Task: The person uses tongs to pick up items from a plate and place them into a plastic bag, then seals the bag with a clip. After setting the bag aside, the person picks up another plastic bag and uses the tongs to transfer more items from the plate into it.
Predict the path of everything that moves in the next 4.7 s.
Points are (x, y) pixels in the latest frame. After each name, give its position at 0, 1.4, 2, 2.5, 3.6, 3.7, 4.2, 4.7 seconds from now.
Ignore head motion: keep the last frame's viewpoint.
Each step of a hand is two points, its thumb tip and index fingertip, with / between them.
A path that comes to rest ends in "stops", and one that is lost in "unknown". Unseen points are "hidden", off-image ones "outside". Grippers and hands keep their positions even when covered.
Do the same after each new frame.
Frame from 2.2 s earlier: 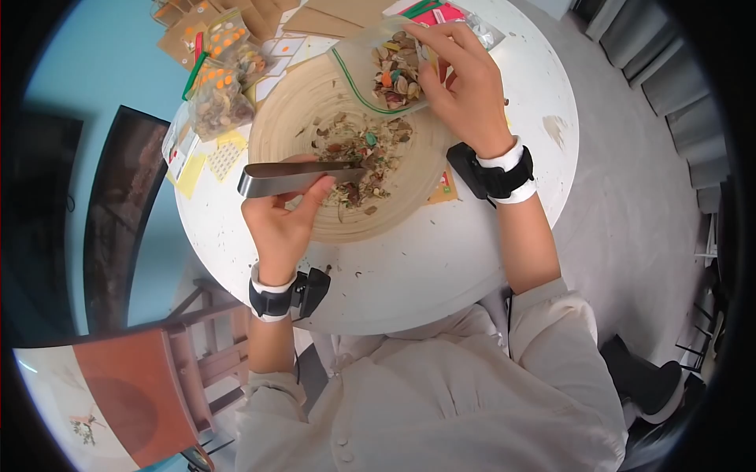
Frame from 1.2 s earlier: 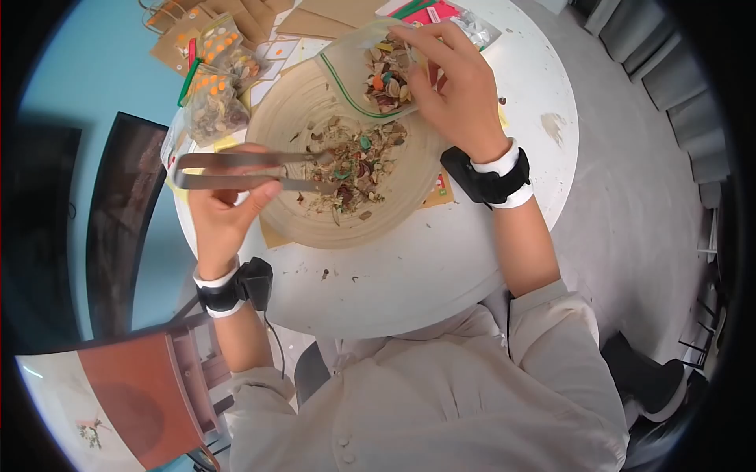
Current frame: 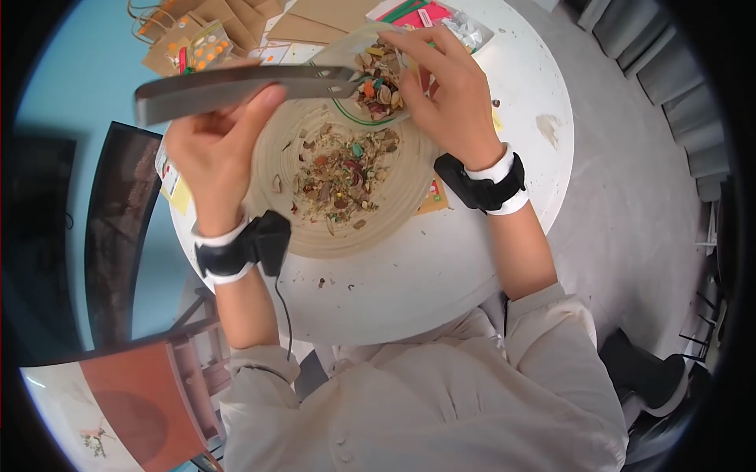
metal tongs: (248, 85) (257, 185) (229, 139) (242, 160) (276, 186) (272, 184) (259, 177) (269, 88)
left hand: (274, 92)/(251, 67) (276, 190)/(258, 172) (253, 137)/(232, 123) (263, 167)/(242, 140) (297, 196)/(281, 170) (295, 195)/(280, 169) (282, 186)/(263, 163) (304, 96)/(280, 61)

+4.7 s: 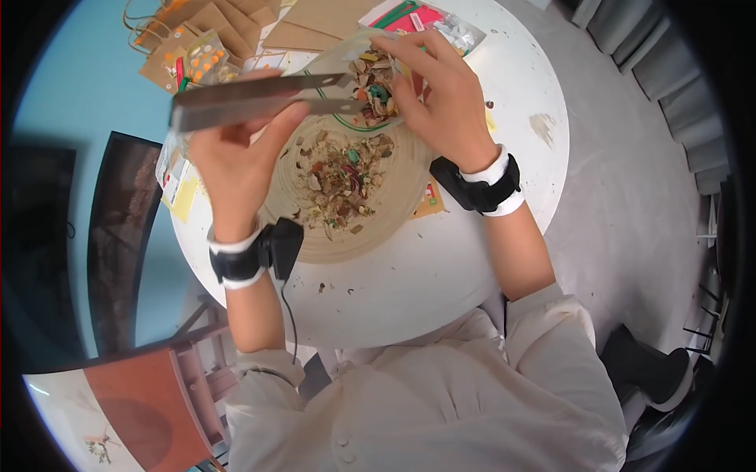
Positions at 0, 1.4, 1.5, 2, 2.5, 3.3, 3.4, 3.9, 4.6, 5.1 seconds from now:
metal tongs: (262, 99) (233, 157) (250, 175) (274, 187) (262, 86) (260, 193) (261, 193) (254, 174) (210, 141) (308, 86)
left hand: (297, 106)/(273, 72) (256, 168)/(240, 143) (273, 190)/(259, 167) (298, 199)/(286, 179) (296, 95)/(272, 61) (283, 203)/(269, 186) (285, 201)/(269, 183) (272, 185)/(263, 164) (245, 150)/(222, 120) (335, 104)/(319, 79)
right hand: (402, 78)/(378, 47) (410, 76)/(394, 21) (410, 75)/(392, 21) (395, 84)/(367, 48) (397, 84)/(376, 47) (391, 83)/(363, 47) (392, 84)/(365, 46) (396, 82)/(369, 48) (398, 80)/(374, 46) (400, 82)/(377, 46)

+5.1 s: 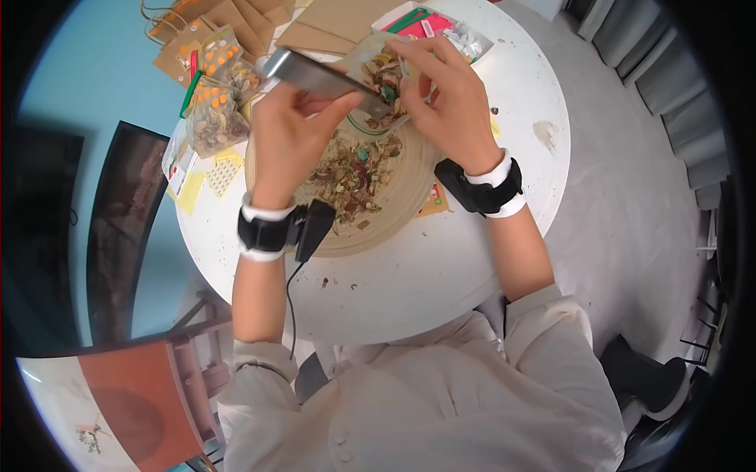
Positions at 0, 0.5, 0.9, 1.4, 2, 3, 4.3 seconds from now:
metal tongs: (325, 83) (256, 112) (254, 177) (238, 141) (267, 151) (284, 148) (249, 146)
left hand: (350, 101)/(336, 77) (290, 122)/(265, 90) (276, 191)/(269, 178) (266, 146)/(247, 127) (288, 170)/(280, 136) (309, 166)/(306, 151) (275, 155)/(261, 139)

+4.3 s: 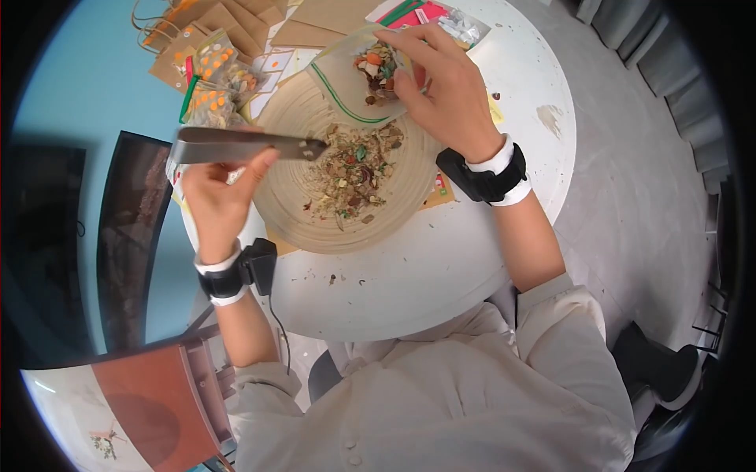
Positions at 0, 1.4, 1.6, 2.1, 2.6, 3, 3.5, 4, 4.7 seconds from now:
metal tongs: (246, 146) (249, 127) (273, 76) (297, 157) (318, 149) (255, 119) (255, 142) (289, 168) (259, 67)
left hand: (273, 153)/(257, 138) (284, 129)/(260, 110) (297, 87)/(270, 66) (307, 157)/(297, 153) (349, 161)/(329, 152) (289, 117)/(268, 109) (279, 153)/(263, 127) (313, 191)/(308, 168) (297, 91)/(282, 61)

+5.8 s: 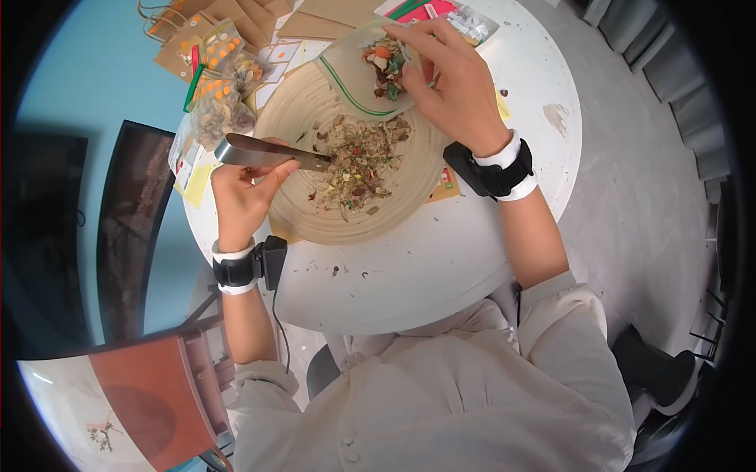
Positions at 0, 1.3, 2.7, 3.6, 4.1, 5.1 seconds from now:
metal tongs: (274, 153) (320, 143) (259, 97) (302, 137) (329, 126) (260, 125)
left hand: (293, 166)/(281, 148) (338, 163)/(327, 139) (292, 103)/(274, 79) (337, 164)/(332, 136) (348, 152)/(346, 129) (280, 131)/(261, 102)
right hand: (411, 67)/(386, 30) (426, 62)/(403, 26) (425, 59)/(405, 28) (422, 63)/(400, 26) (422, 64)/(402, 26) (424, 64)/(405, 31)

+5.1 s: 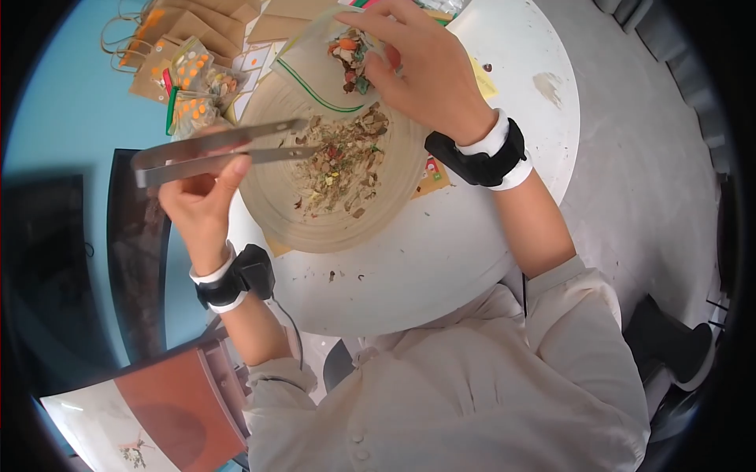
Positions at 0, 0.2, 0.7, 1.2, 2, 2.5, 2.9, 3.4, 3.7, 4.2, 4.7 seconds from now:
metal tongs: (222, 150) (247, 146) (267, 164) (196, 77) (294, 114) (297, 156) (298, 158) (230, 133) (240, 59) (221, 169) (256, 179)
left hand: (243, 152)/(220, 126) (265, 155)/(250, 134) (292, 171)/(275, 152) (241, 76)/(212, 66) (291, 116)/(289, 110) (312, 166)/(299, 138) (316, 168)/(298, 144) (252, 133)/(228, 113) (260, 68)/(230, 52) (233, 173)/(214, 152) (276, 186)/(261, 168)
right hand: (380, 53)/(350, 21) (374, 52)/(341, 25) (373, 54)/(341, 23) (381, 48)/(351, 19) (387, 39)/outside (381, 43)/outside (380, 44)/(358, 4) (375, 43)/(354, 9) (379, 45)/(350, 5) (381, 48)/(349, 10) (372, 55)/(338, 13)

